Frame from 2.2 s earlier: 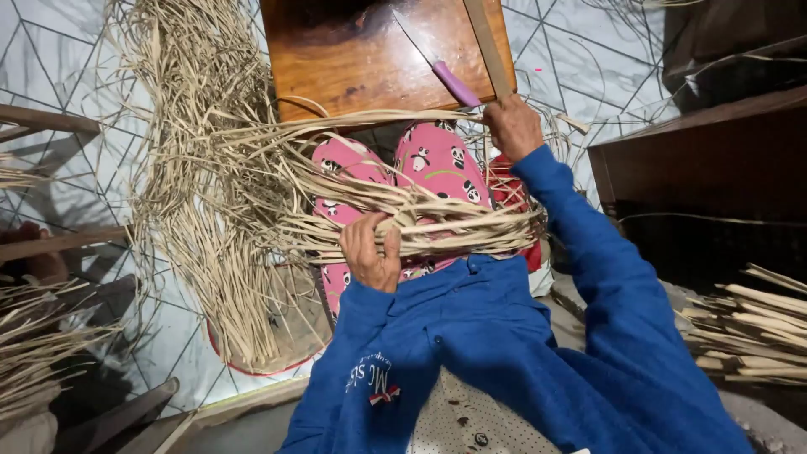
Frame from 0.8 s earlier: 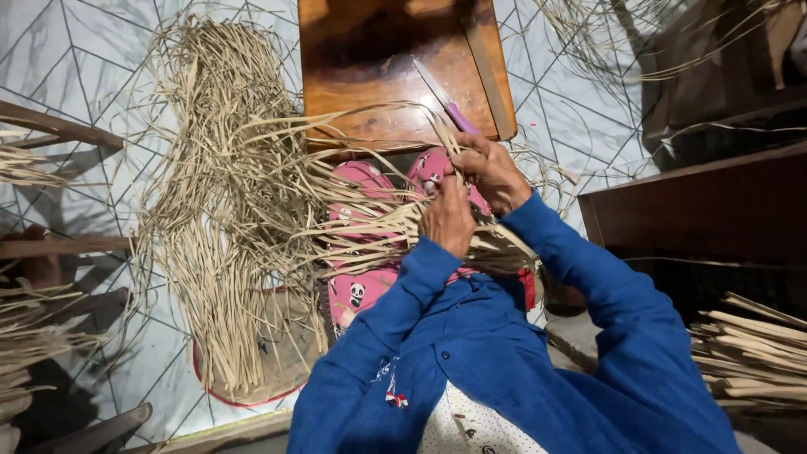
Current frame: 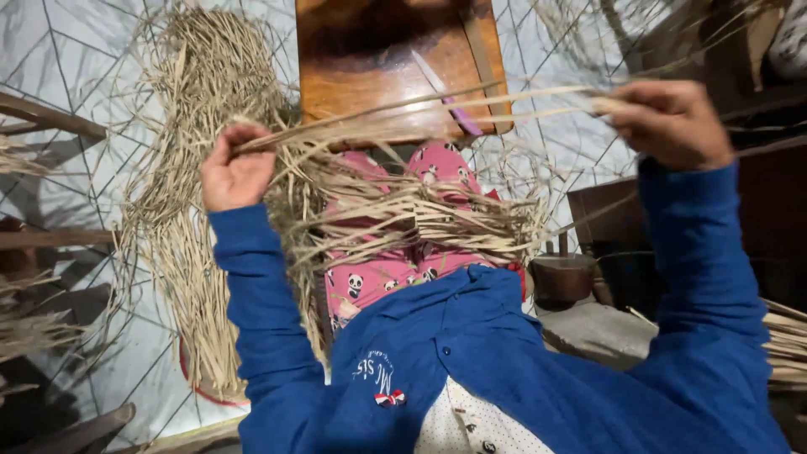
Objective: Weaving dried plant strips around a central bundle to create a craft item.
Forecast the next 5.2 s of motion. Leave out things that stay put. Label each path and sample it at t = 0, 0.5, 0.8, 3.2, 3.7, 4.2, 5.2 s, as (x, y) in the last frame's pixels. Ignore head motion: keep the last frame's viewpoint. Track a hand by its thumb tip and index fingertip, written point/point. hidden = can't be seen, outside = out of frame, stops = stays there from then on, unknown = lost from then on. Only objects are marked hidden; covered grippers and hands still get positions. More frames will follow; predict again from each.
flat wooden stick: (483, 66) (483, 66) (483, 66) (483, 66) (483, 66) (483, 66) (473, 30)
long dried plant strips: (429, 101) (444, 22) (375, 28) (373, 35) (491, 153) (533, 81) (371, 89)
left hand: (221, 133)/(221, 133) (231, 158)/(226, 159) (281, 153)/(286, 152) (400, 111)/(359, 86) (475, 176)/(479, 157) (347, 149)/(355, 148) (368, 130)/(378, 141)
right hand: (614, 112)/(601, 101) (746, 29)/(725, 37) (351, 169)/(333, 149) outside/(710, 18) (538, 83)/(531, 92) (740, 84)/(734, 87) (492, 76)/(503, 71)

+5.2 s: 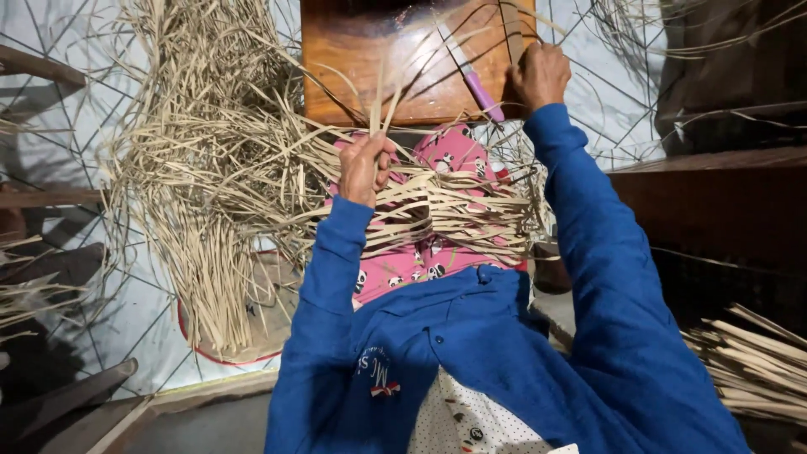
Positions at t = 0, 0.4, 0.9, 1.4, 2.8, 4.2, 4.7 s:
flat wooden stick: (512, 32) (490, 69) (447, 165) (183, 346) (236, 358) (434, 124) (428, 205)
long dried plant strips: (385, 88) (400, 57) (336, 59) (354, 184) (397, 194) (403, 151) (430, 157)
left hand: (380, 135)/(390, 148) (387, 138)/(398, 147) (341, 143)/(353, 145) (366, 205)/(368, 196) (390, 214)/(384, 195) (356, 194)/(354, 170) (423, 175)/(425, 185)
right hand: (520, 64)/(534, 60) (524, 77)/(528, 62) (502, 100)/(526, 98) (353, 207)/(367, 211) (392, 176)/(420, 184) (446, 89)/(466, 109) (441, 90)/(442, 114)

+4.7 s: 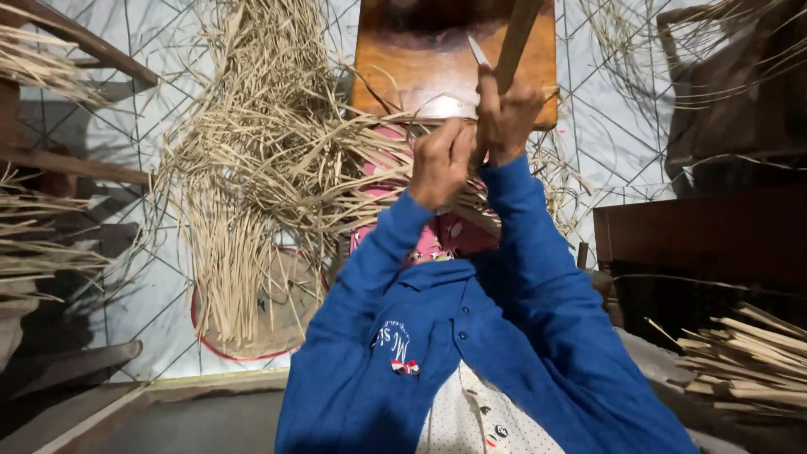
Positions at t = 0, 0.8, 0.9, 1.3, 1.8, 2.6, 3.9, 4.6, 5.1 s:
flat wooden stick: (511, 57) (506, 38) (507, 42) (546, 47) (512, 34) (536, 39) (500, 59) (546, 79) (597, 90)
long dried plant strips: (472, 124) (463, 117) (465, 112) (450, 145) (472, 110) (452, 118) (471, 123) (466, 114) (475, 119)
left hand: (466, 133)/(466, 143) (459, 120)/(454, 134) (464, 124)/(461, 140) (408, 173)/(415, 191) (474, 127)/(469, 133) (402, 129)/(391, 90) (473, 144)/(471, 160) (432, 132)/(446, 137) (435, 148)/(449, 141)
right hand: (487, 66)/(484, 93) (477, 76)/(479, 105) (475, 78)/(477, 109) (523, 58)/(524, 80) (481, 81)/(494, 110) (516, 69)/(522, 98) (470, 94)/(486, 119) (508, 98)/(503, 115) (550, 123)/(545, 110)

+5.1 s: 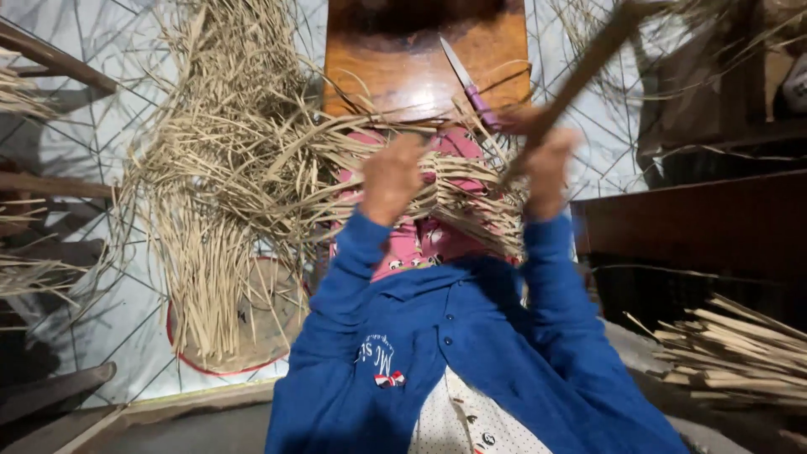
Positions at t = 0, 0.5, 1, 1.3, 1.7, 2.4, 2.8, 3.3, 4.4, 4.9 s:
flat wooden stick: (567, 91) (536, 87) (522, 98) (490, 100) (555, 106) (494, 124) (543, 87) (498, 68) (516, 169) (491, 81)
long dried plant strips: (448, 124) (453, 129) (467, 130) (456, 129) (470, 134) (451, 134) (451, 130) (467, 140) (466, 121) (439, 128)
left hand: (409, 154)/(423, 146) (424, 155)/(435, 140) (448, 143)/(454, 147) (452, 147)/(455, 154) (429, 146)/(445, 146) (436, 158)/(444, 157) (410, 155)/(420, 158) (458, 165)/(458, 172) (447, 148)/(455, 157) (440, 143)/(430, 162)
right hand: (523, 124)/(517, 112) (519, 101)/(514, 106) (487, 115)/(489, 124) (450, 123)/(457, 128) (524, 113)/(516, 117) (461, 126)/(466, 145) (504, 105)/(499, 114) (476, 73)/(475, 100) (457, 150)/(447, 142) (451, 83)/(455, 116)

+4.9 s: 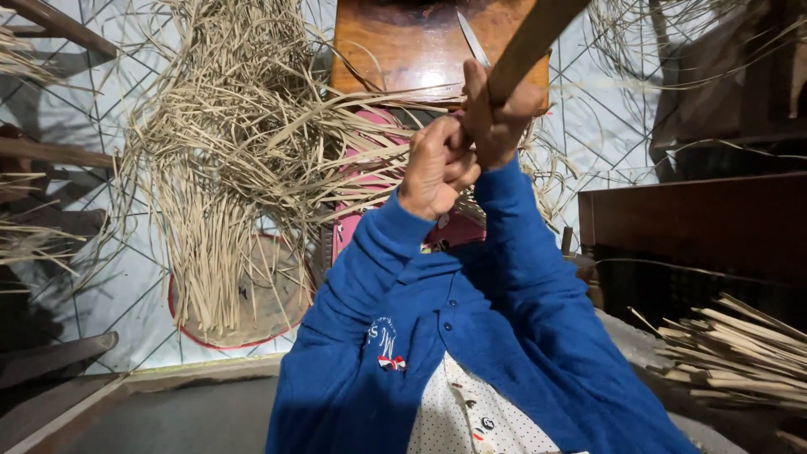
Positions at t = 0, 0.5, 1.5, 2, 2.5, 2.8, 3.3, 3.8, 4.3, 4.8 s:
flat wooden stick: (514, 63) (584, 55) (586, 61) (499, 58) (553, 52) (484, 57) (473, 62) (597, 43) (472, 59) (575, 62)
long dried plant strips: (456, 111) (419, 98) (415, 99) (460, 95) (418, 100) (454, 87) (449, 94) (434, 108) (447, 83) (394, 96)
left hand: (457, 127)/(446, 147) (270, 133)/(257, 155) (311, 111)/(322, 116) (456, 114)/(455, 118) (311, 113)/(314, 106) (444, 118)/(455, 98) (446, 118)/(449, 119) (299, 138)/(300, 144) (442, 125)/(440, 139) (388, 130)/(405, 95)
right hand: (472, 64)/(474, 100) (567, 38)/(557, 67) (571, 37)/(566, 67) (479, 59)/(485, 95) (538, 55)/(534, 58) (462, 66)/(472, 96) (456, 68)/(468, 100) (584, 26)/(578, 48) (457, 75)/(467, 102) (563, 25)/(558, 54)

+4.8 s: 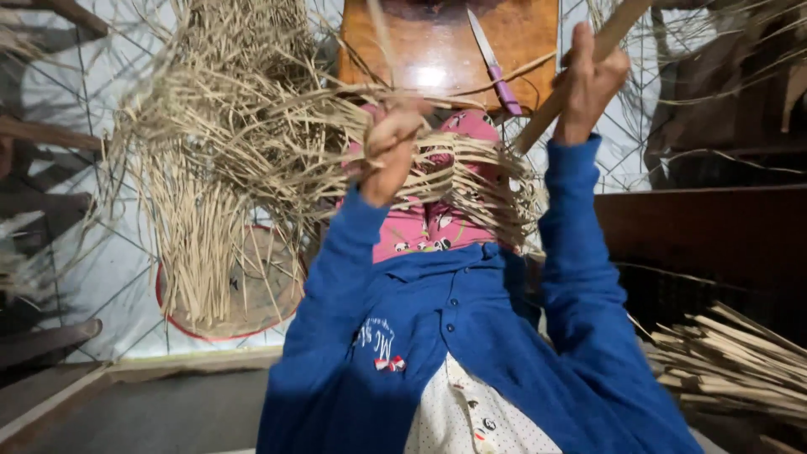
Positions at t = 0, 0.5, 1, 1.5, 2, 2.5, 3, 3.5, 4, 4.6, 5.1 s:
flat wooden stick: (586, 66) (558, 70) (525, 59) (516, 32) (562, 51) (416, 82) (443, 32) (526, 58) (456, 104) outside outside
long dried plant strips: (403, 91) (440, 82) (436, 90) (429, 121) (459, 141) (438, 128) (432, 132) (352, 112) (383, 95) (388, 125) (393, 135)
left hand: (398, 125)/(415, 90) (437, 92)/(443, 82) (454, 107)/(464, 102) (445, 154)/(453, 159) (420, 197)/(430, 202) (429, 158)/(438, 170) (405, 182)/(415, 199) (363, 136)/(376, 146) (380, 105)/(405, 118) (394, 162)/(403, 184) (398, 189)/(405, 216)
right hand: (578, 28)/(570, 56) (533, 53)/(522, 83) (492, 61)/(489, 85) (505, 21)/(504, 62) (571, 7)/(561, 24) (413, 115)/(429, 125) (443, 33)/(451, 54) (496, 77)/(486, 62) (428, 100)/(436, 121) outside/(511, 28) outside

